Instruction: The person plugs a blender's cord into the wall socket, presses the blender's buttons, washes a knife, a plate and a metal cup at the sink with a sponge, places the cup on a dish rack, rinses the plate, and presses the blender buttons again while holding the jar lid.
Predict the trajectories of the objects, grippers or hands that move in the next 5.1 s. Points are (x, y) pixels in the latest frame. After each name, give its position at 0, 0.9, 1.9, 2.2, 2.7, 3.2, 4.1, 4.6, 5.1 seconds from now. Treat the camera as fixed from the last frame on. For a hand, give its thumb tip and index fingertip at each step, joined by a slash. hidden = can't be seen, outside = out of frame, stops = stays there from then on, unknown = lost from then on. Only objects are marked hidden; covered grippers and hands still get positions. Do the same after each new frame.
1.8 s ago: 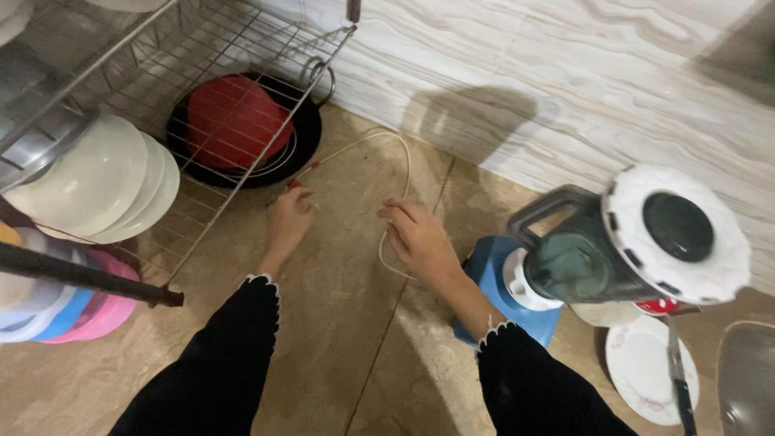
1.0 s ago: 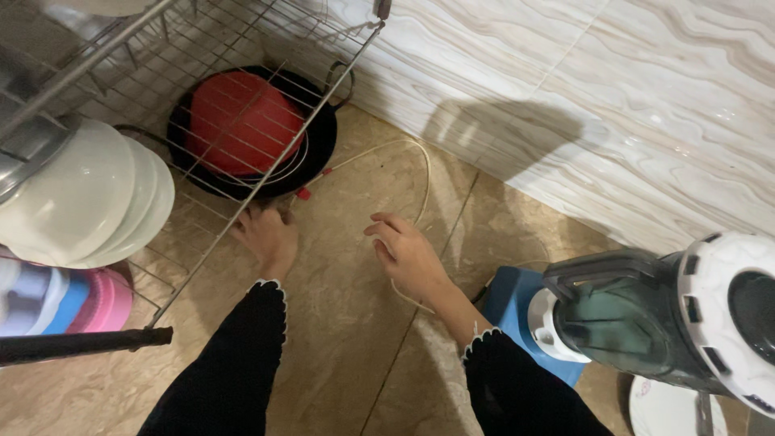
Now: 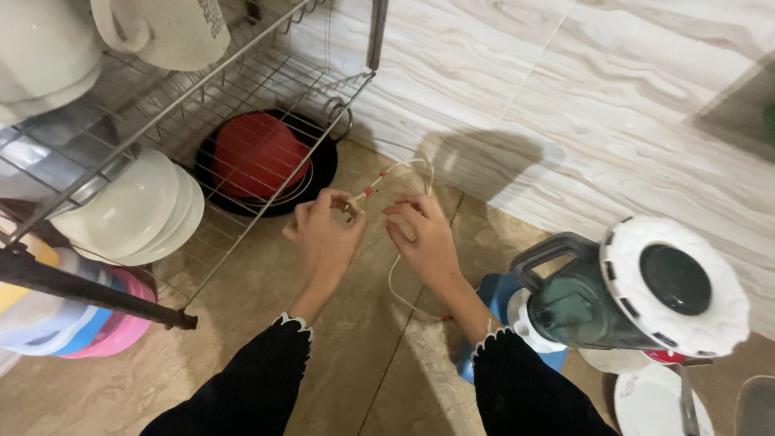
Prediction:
cream power plug with red-taped cord: (351, 208) (436, 133) outside outside outside hidden hidden hidden hidden
left hand: (362, 216)/(348, 200) (428, 150)/(422, 119) outside/(426, 2) outside outside outside outside outside outside
right hand: (389, 226)/(388, 211) (434, 152)/(444, 129) (451, 43)/(447, 20) outside outside outside outside outside outside

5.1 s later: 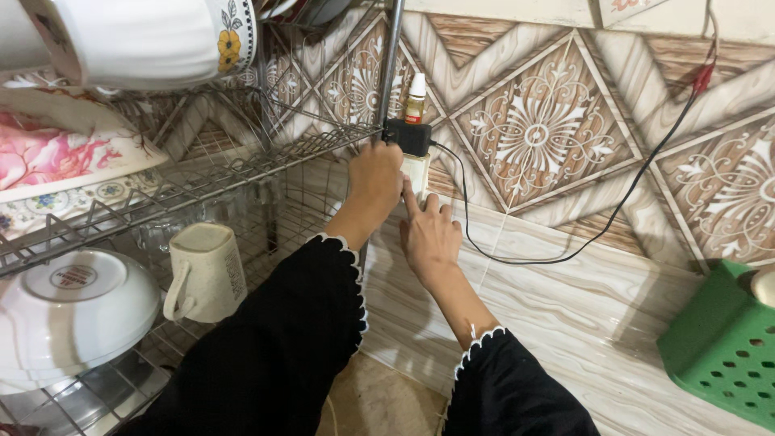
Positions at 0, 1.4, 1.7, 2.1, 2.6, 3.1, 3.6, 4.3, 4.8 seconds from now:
left hand: (402, 172)/(394, 164) (423, 202)/(419, 198) (457, 271)/(456, 261) (543, 385)/(549, 358) outside outside outside outside outside
right hand: (402, 226)/(405, 175) (440, 234)/(438, 224) (461, 278)/(460, 267) (546, 392)/(538, 357) outside outside outside outside outside

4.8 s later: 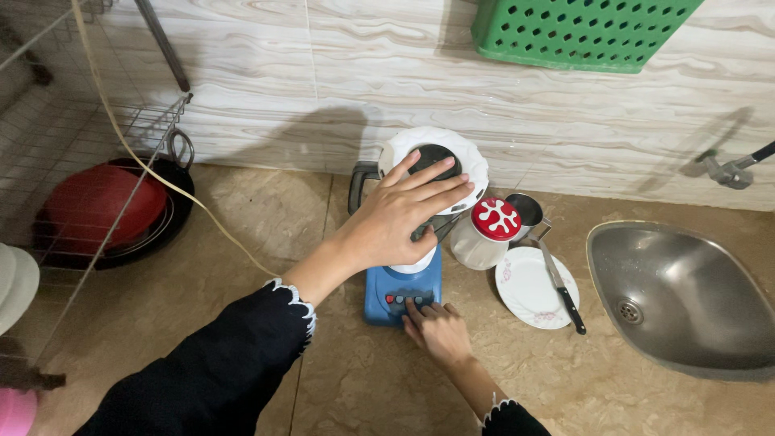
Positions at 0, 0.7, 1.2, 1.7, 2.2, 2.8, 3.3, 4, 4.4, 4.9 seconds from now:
left hand: (428, 233)/(471, 185) (424, 230)/(470, 183) (426, 230)/(472, 186) (341, 147)/(359, 107) (215, 47)/outside outside outside outside outside (270, 16)/outside
right hand: (407, 321)/(411, 299) (397, 322)/(389, 296) (403, 289)/(392, 264) (382, 214)/(363, 182) (289, 86)/(265, 30) outside outside outside outside (304, 12)/outside

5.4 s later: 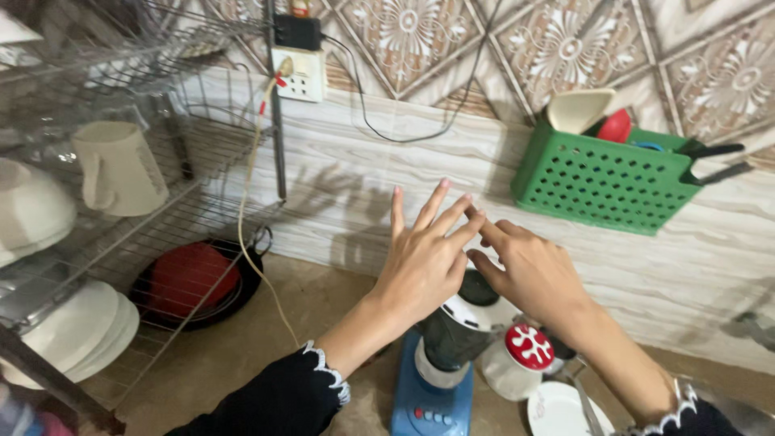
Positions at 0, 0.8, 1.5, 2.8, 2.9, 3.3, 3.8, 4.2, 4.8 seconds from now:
left hand: (459, 253)/(479, 218) (450, 411)/(470, 391) (482, 319)/(491, 283) (471, 311)/(486, 287) (471, 310)/(486, 287) (474, 311)/(484, 285) (481, 313)/(483, 284) (484, 313)/(486, 286) (487, 318)/(493, 292)
right hand: (476, 258)/(475, 221) (471, 424)/(469, 403) outside/(430, 407) outside/(433, 411) outside/(435, 412) outside/(445, 405) (476, 416)/(467, 386) (498, 386)/(495, 358) (522, 370)/(531, 333)

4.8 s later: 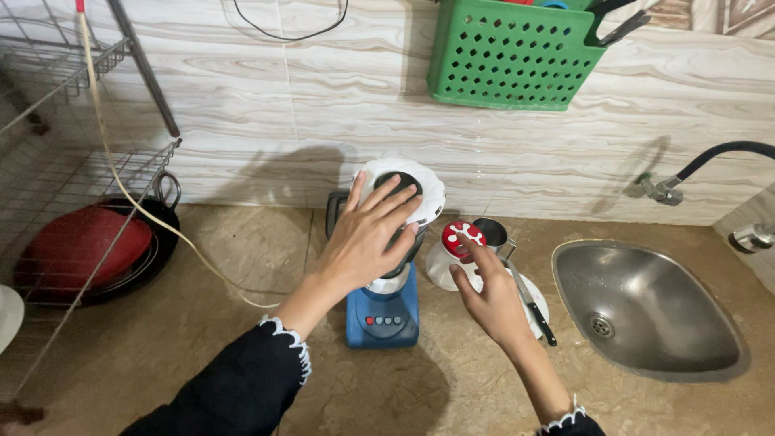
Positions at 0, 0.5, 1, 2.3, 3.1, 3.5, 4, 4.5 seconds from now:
black-handled knife: (532, 303) (532, 303) (532, 303) (510, 313) (596, 308) (626, 306) (633, 290) (631, 277)
chrome tap handle: (668, 195) (668, 195) (668, 195) (668, 195) (668, 195) (668, 195) (636, 210) (639, 208)
left hand: (413, 228)/(417, 202) (459, 279)/(467, 257) (491, 319)/(502, 304) (497, 324)/(497, 318) (592, 313)/(584, 307) (628, 302)/(620, 296) (645, 289)/(635, 288) (649, 280)/(641, 279)
right hand: (453, 270)/(458, 235) (497, 291)/(498, 266) (549, 321)/(544, 304) (509, 323)/(513, 320) (625, 308)/(613, 316) (682, 257)/(670, 257) (625, 218)/(616, 222) (624, 210)/(613, 211)

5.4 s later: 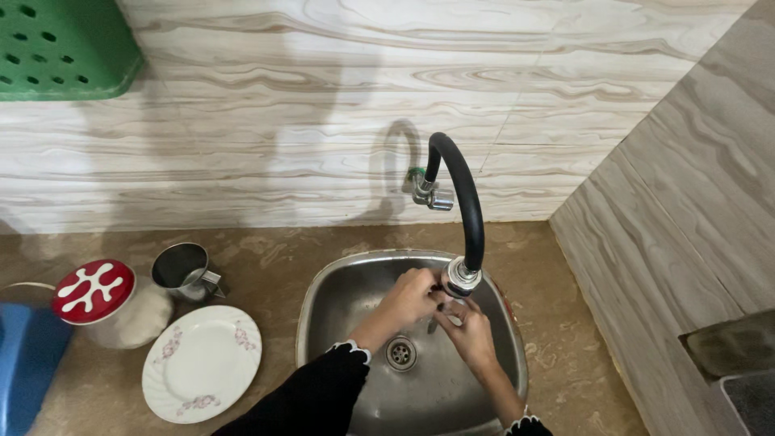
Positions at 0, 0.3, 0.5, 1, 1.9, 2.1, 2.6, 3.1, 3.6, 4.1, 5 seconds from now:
black-handled knife: (436, 303) (441, 302) (437, 293) (410, 296) (501, 340) (561, 337) outside outside outside (729, 401) (439, 322)
pale green sponge: hidden hidden hidden hidden hidden hidden hidden outside outside outside (443, 356)
left hand: (447, 296)/(448, 284) (445, 293)/(451, 281) (439, 279)/(444, 272) (418, 300)/(416, 288) (510, 348)/(507, 344) (569, 347)/(565, 340) outside outside outside (747, 419)/(729, 401) (443, 311)/(435, 305)
right hand: (436, 315)/(442, 307) (437, 321)/(442, 317) (437, 326)/(446, 320) (438, 301)/(445, 300) outside outside outside outside outside outside (437, 350)/(445, 326)

